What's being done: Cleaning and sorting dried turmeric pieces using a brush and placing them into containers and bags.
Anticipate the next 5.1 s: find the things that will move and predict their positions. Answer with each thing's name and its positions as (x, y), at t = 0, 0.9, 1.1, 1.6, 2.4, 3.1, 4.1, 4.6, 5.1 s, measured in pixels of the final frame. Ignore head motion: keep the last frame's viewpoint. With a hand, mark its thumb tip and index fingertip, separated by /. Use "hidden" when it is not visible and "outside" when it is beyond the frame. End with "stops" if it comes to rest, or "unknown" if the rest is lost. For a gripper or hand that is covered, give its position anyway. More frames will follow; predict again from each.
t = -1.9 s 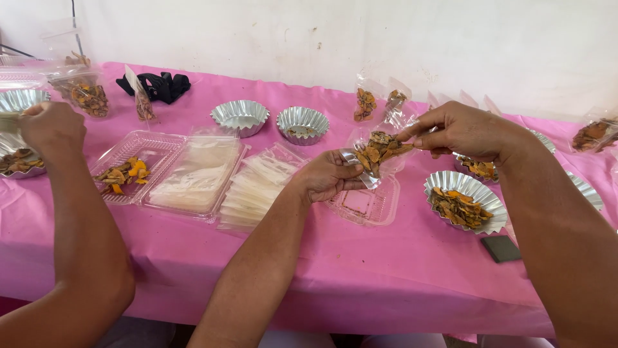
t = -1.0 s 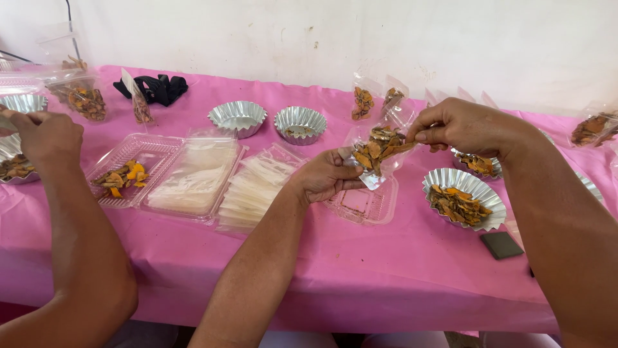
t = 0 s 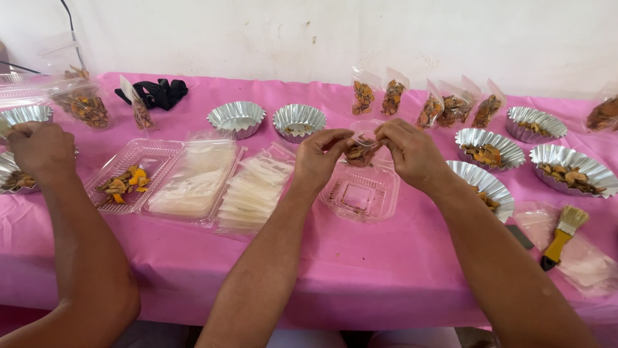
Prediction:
small clear zip bag of dried turmeric: (362, 151) (366, 168) (368, 174) (369, 169) (370, 169) (359, 162) (362, 167) stops
left hand: (351, 141)/(351, 131) (360, 144)/(359, 143) (362, 146)/(361, 145) (368, 152)/(367, 148) (369, 153)/(370, 147) (355, 141)/(352, 140) (362, 146)/(359, 147) (369, 153)/(366, 145) (362, 148)/(360, 145)
right hand: (379, 138)/(377, 141) (375, 149)/(380, 148) (378, 152)/(391, 133) (376, 153)/(384, 133) (373, 154)/(375, 153) (378, 150)/(380, 142) (366, 158)/(367, 152) (371, 156)/(372, 150) (375, 152)/(378, 153)

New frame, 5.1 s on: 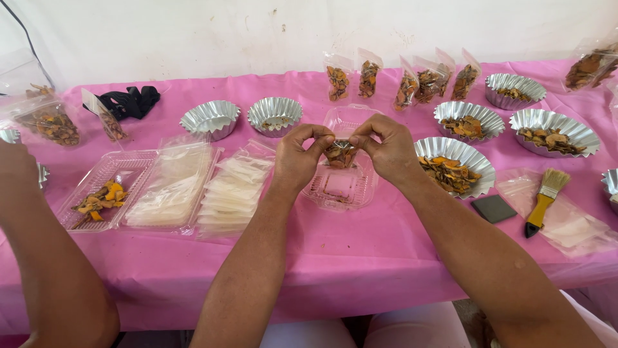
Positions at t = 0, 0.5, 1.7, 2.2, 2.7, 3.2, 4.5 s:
small clear zip bag of dried turmeric: (340, 153) (335, 149) (344, 149) (347, 146) (340, 141) (343, 130) (326, 133)
left hand: (334, 137)/(332, 134) (327, 131)/(325, 125) (323, 133)/(321, 129) (344, 146)/(342, 135) (319, 135)/(329, 135) (336, 135)/(337, 119) (323, 143)/(326, 116)
right hand: (348, 139)/(351, 139) (354, 131)/(353, 123) (362, 123)/(362, 119) (372, 117)/(372, 112) (358, 134)/(360, 109) (365, 126)/(371, 115) (331, 168)/(329, 128)

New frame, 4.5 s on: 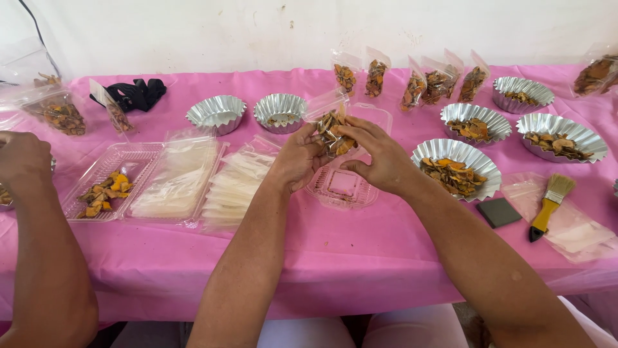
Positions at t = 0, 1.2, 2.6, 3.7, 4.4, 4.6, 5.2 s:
small clear zip bag of dried turmeric: (333, 132) (347, 149) (349, 151) (355, 155) stops
left hand: (330, 142)/(334, 115) (362, 174)/(339, 104) (372, 177)/(340, 102) (362, 181)/(361, 120) (352, 169)/(363, 122) (351, 170)/(362, 121) (348, 164)/(360, 116)
right hand: (338, 168)/(337, 127) (354, 133)/(347, 136) (360, 139)/(350, 139) (352, 149)/(357, 148) (352, 159)/(362, 156) (353, 157)/(363, 153) (355, 164)/(361, 159)

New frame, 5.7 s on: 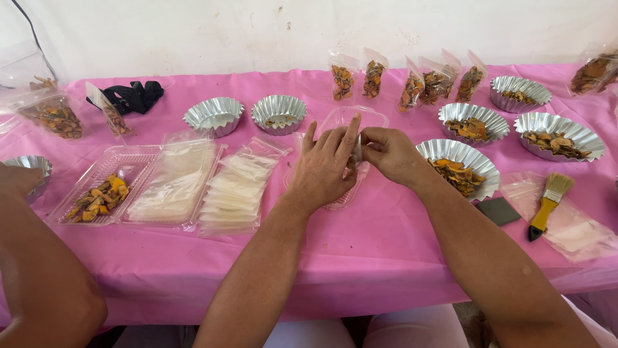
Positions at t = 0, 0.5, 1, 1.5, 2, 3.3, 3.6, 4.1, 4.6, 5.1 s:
small clear zip bag of dried turmeric: (353, 156) (354, 155) (351, 156) (350, 133) (358, 109) (342, 134) (334, 128) (335, 123) (342, 131) (347, 137)
left hand: (348, 170)/(358, 116) (347, 172)/(356, 116) (347, 175)/(353, 117) (356, 147)/(318, 93) (348, 140)/(288, 91) (343, 133)/(331, 115) (329, 125)/(321, 117) (317, 125)/(318, 118) (325, 135)/(330, 125) (328, 134)/(336, 125)
right hand: (352, 149)/(352, 148) (353, 156)/(352, 149) (342, 163)/(346, 152) (370, 128)/(367, 126) (381, 125)/(376, 115) (342, 150)/(346, 141) (348, 140)/(341, 134) (350, 148)/(344, 152) (358, 131)/(362, 121) (368, 124)/(357, 116)

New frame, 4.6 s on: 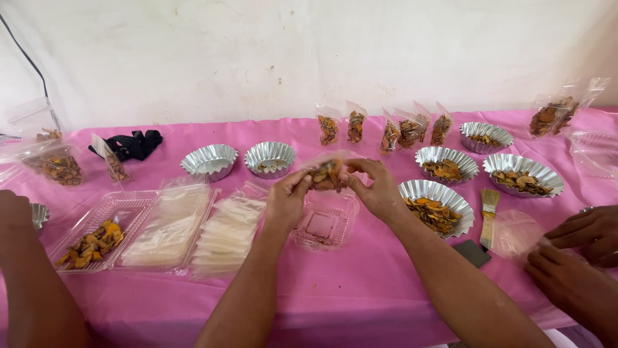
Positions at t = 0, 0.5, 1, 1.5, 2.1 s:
small clear zip bag of dried turmeric: (325, 176) (329, 182) (333, 199) (333, 199) (340, 183)
left hand: (310, 180)/(314, 171) (313, 179)/(320, 171) (320, 184)/(324, 182) (325, 184)/(325, 184) (326, 186)/(325, 181)
right hand: (340, 175)/(343, 167) (347, 170)/(338, 163) (342, 178)/(339, 179) (341, 182)/(340, 177) (353, 171)/(349, 166)

